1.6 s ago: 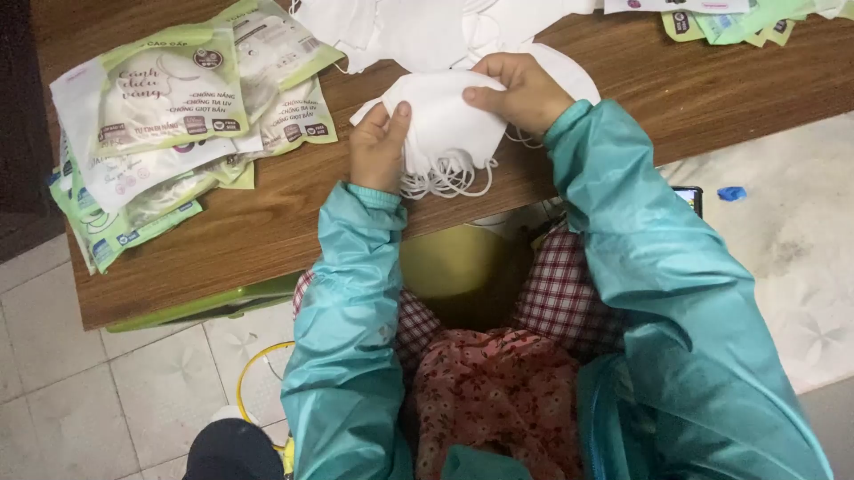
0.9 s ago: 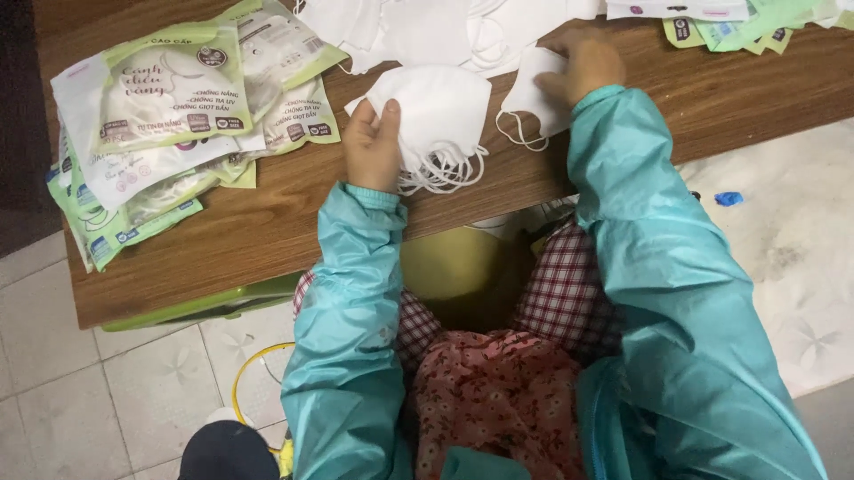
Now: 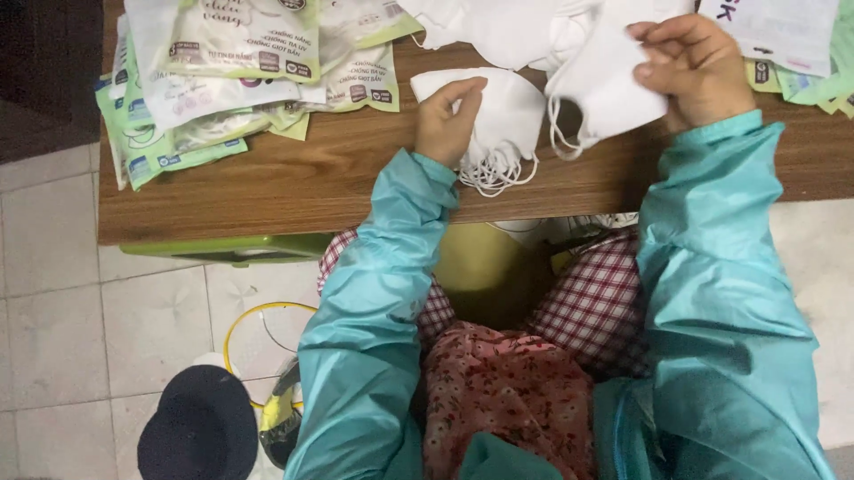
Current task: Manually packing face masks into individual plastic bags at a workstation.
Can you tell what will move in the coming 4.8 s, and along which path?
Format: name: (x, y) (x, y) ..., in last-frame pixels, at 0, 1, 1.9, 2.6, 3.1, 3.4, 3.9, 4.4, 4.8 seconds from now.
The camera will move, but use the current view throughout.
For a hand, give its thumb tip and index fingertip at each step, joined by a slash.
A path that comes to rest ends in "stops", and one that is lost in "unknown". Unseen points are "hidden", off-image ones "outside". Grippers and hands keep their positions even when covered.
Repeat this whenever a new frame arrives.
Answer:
thick stack of white masks: (491, 117) (471, 112) (408, 77) (481, 106) (480, 108) (472, 119) (448, 110) (469, 113) (465, 104)
small stack of white masks: hidden hidden (478, 148) (602, 117) (629, 108) stops
white folded face mask: (617, 73) (483, 94) hidden hidden hidden hidden hidden hidden hidden
white folded face mask: hidden hidden hidden hidden (606, 87) (516, 118) hidden hidden hidden
left hand: (479, 90)/(483, 79) (463, 85)/(445, 55) (379, 76)/(361, 44) (457, 100)/(457, 68) (458, 100)/(461, 74) (476, 98)/(470, 79) (423, 94)/(379, 51) (417, 67)/(430, 80) (403, 51)/(421, 66)
right hand: (631, 73)/(654, 38) (503, 81)/(501, 46) (477, 143)/(485, 128) (609, 109)/(607, 72) (615, 60)/(631, 54) (522, 89)/(529, 78) (490, 135)/(466, 71) (477, 116)/(481, 95) (472, 110)/(484, 99)

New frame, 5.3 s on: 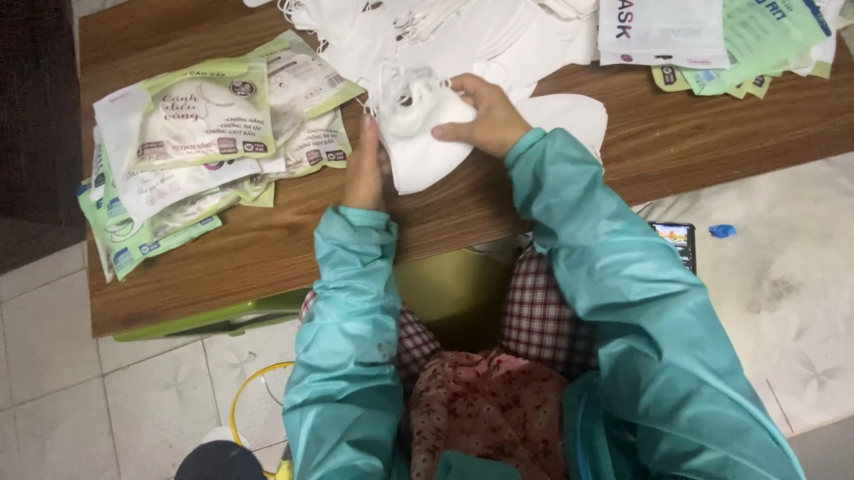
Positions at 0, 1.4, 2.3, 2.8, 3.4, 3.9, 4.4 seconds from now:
thick stack of white masks: (420, 131) (397, 147) (400, 150) stops
left hand: (367, 117)/(398, 128) (358, 121)/(390, 117) (364, 122)/(383, 106) (362, 121)/(373, 102) stops
right hand: (432, 132)/(440, 90) (426, 128)/(415, 75) (428, 131)/(424, 119) (427, 129)/(420, 115) (431, 131)/(417, 122) (429, 125)/(421, 120) (430, 122)/(419, 100)

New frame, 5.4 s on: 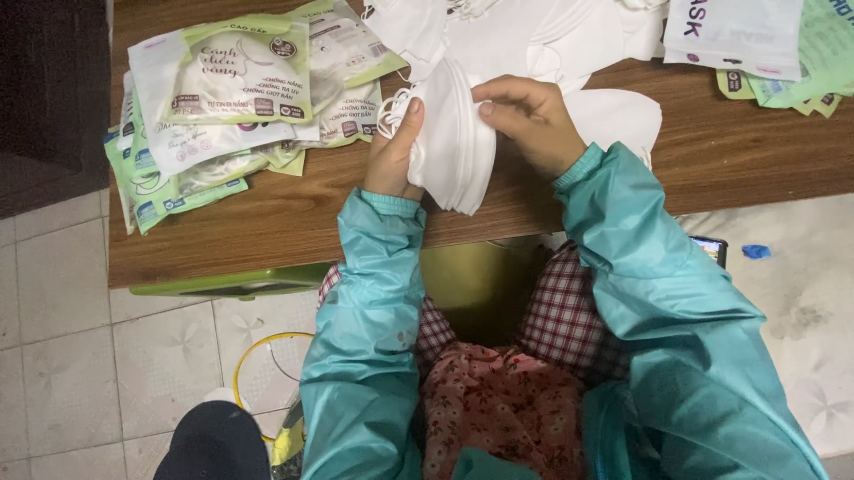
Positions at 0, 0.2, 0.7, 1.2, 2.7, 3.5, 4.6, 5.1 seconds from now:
thick stack of white masks: (451, 136) (451, 136) (452, 136) (452, 135) (456, 134) (459, 134) (403, 94) (325, 76)
white 9A MASK plastic bag: (734, 33) (734, 33) (734, 33) (734, 33) (734, 33) (734, 33) (755, 26) (517, 28)
left hand: (417, 101)/(419, 76) (417, 101)/(419, 77) (417, 100)/(421, 77) (419, 100)/(425, 80) (422, 103)/(425, 81) (449, 119)/(423, 84) (395, 107)/(367, 84) (315, 110)/(308, 79)
right hand: (480, 109)/(472, 94) (479, 115)/(472, 96) (482, 116)/(480, 56) (478, 115)/(471, 104) (485, 99)/(472, 93) (478, 125)/(477, 77) (718, 36)/(710, 45) (502, 126)/(499, 116)

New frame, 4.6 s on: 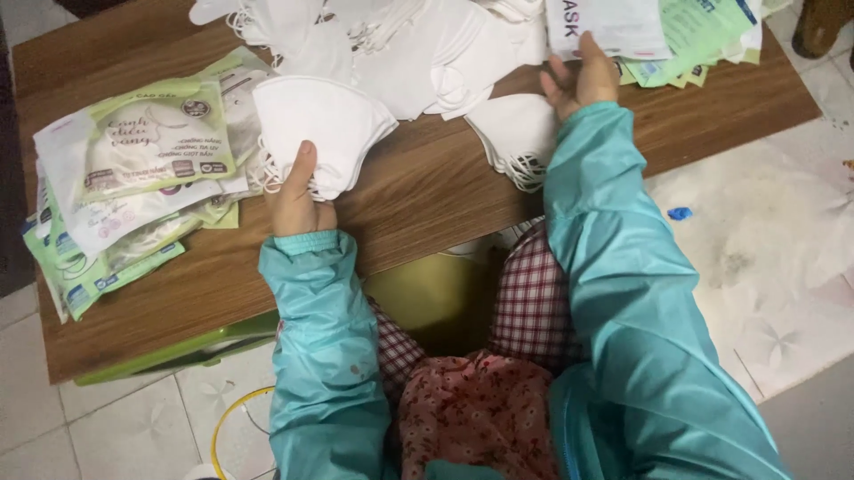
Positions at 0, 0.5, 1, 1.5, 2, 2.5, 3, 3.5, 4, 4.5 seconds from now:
thick stack of white masks: (318, 129) (236, 126) (376, 153) (407, 165) (449, 102) (434, 144) (438, 128) (413, 135) (398, 133) hidden
white 9A MASK plastic bag: (607, 23) (407, 54) (366, 95) (366, 95) (376, 118) (358, 152) (366, 151) (417, 154) (416, 150) (214, 93)
left hand: (310, 143)/(283, 126) (230, 159)/(221, 131) (357, 165)/(332, 133) (393, 168)/(383, 140) (393, 177)/(388, 141) (406, 157)/(398, 146) (418, 158)/(415, 163) (473, 191)/(463, 194) (371, 151)/(360, 119) (222, 140)/(190, 93)
right hand: (588, 34)/(587, 43) (423, 142)/(419, 134) (425, 131)/(403, 93) (411, 167)/(394, 133) (460, 97)/(462, 69) (443, 140)/(432, 113) (441, 117)/(439, 99) (405, 149)/(407, 113) (390, 108)/(383, 103) (453, 76)/(455, 75)

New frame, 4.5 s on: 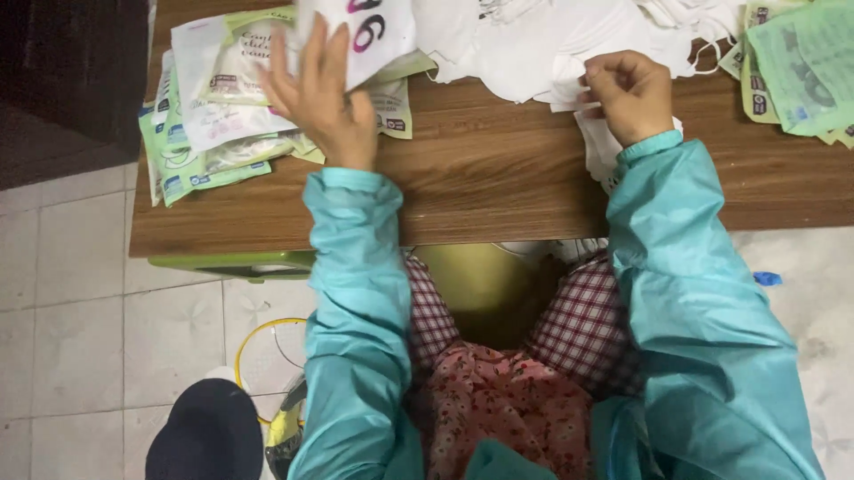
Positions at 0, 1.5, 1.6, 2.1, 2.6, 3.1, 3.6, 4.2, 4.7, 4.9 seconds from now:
white 9A MASK plastic bag: (358, 29) (354, 51) stops
white folded face mask: hidden (594, 127) (574, 134) (542, 148) (514, 132) (505, 132) (506, 132) (505, 132) (491, 138) (493, 145)
white folded face mask: hidden hidden hidden hidden hidden hidden hidden (612, 130) (546, 147) (527, 150)
left hand: (345, 78)/(335, 24) (502, 130)/(501, 105) (512, 133)/(501, 103) (501, 123)/(505, 112) (480, 108)/(484, 102) (484, 111)/(486, 105) (486, 112)/(489, 105) (487, 112)/(489, 107) (492, 117)/(496, 109) (493, 119)/(498, 108)
right hand: (586, 69)/(588, 69) (607, 98)/(621, 91) (589, 107)/(602, 98) (554, 114)/(560, 107) (616, 146)/(621, 94) (616, 136)/(618, 104) (616, 138)/(619, 109) (634, 117)/(628, 105) (545, 118)/(551, 107) (527, 120)/(533, 110)

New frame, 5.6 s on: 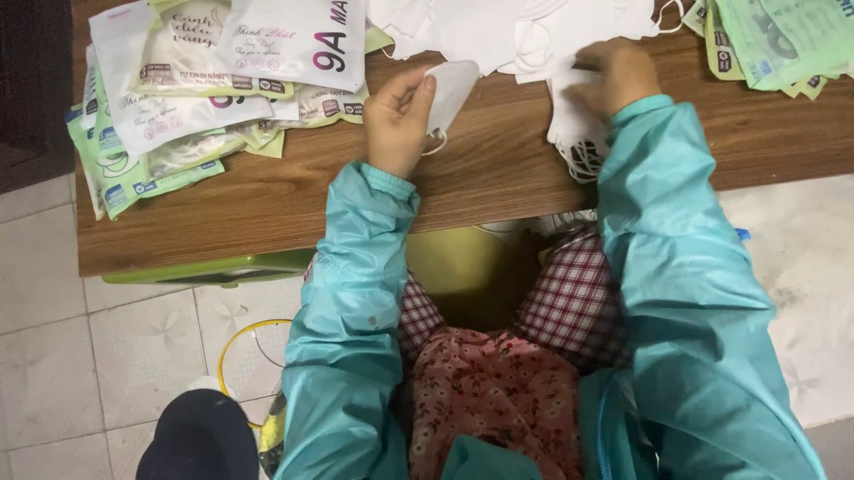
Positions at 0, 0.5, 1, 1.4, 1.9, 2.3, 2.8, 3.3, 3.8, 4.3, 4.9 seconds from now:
white folded face mask: (448, 93) (465, 111) (467, 113) (461, 130) (474, 131) (466, 110) (464, 110) (453, 122) (473, 135) (456, 104) (462, 112)
white folded face mask: (451, 93) (468, 111) (470, 113) hidden hidden hidden hidden hidden hidden hidden hidden
white folded face mask: hidden (575, 105) (549, 122) (494, 132) (486, 131) (469, 110) (467, 110) hidden hidden hidden hidden
white folded face mask: hidden hidden hidden hidden hidden hidden (573, 116) (506, 133) (490, 138) (459, 104) (465, 112)
left hand: (432, 84)/(431, 69) (441, 89)/(441, 77) (446, 91)/(446, 78) (459, 102)/(463, 89) (463, 103)/(465, 89) (440, 90)/(437, 72) (440, 91)/(437, 75) (453, 99)/(454, 85) (458, 103)/(461, 87) (434, 88)/(432, 68) (442, 92)/(440, 76)
right hand: (568, 92)/(577, 56) (573, 110)/(580, 75) (552, 90)/(557, 80) (490, 100)/(499, 88) (486, 95)/(493, 90) (582, 102)/(579, 62) (590, 85)/(584, 85) (510, 99)/(517, 91) (487, 98)/(496, 91) (575, 98)/(577, 78) (586, 105)/(581, 92)

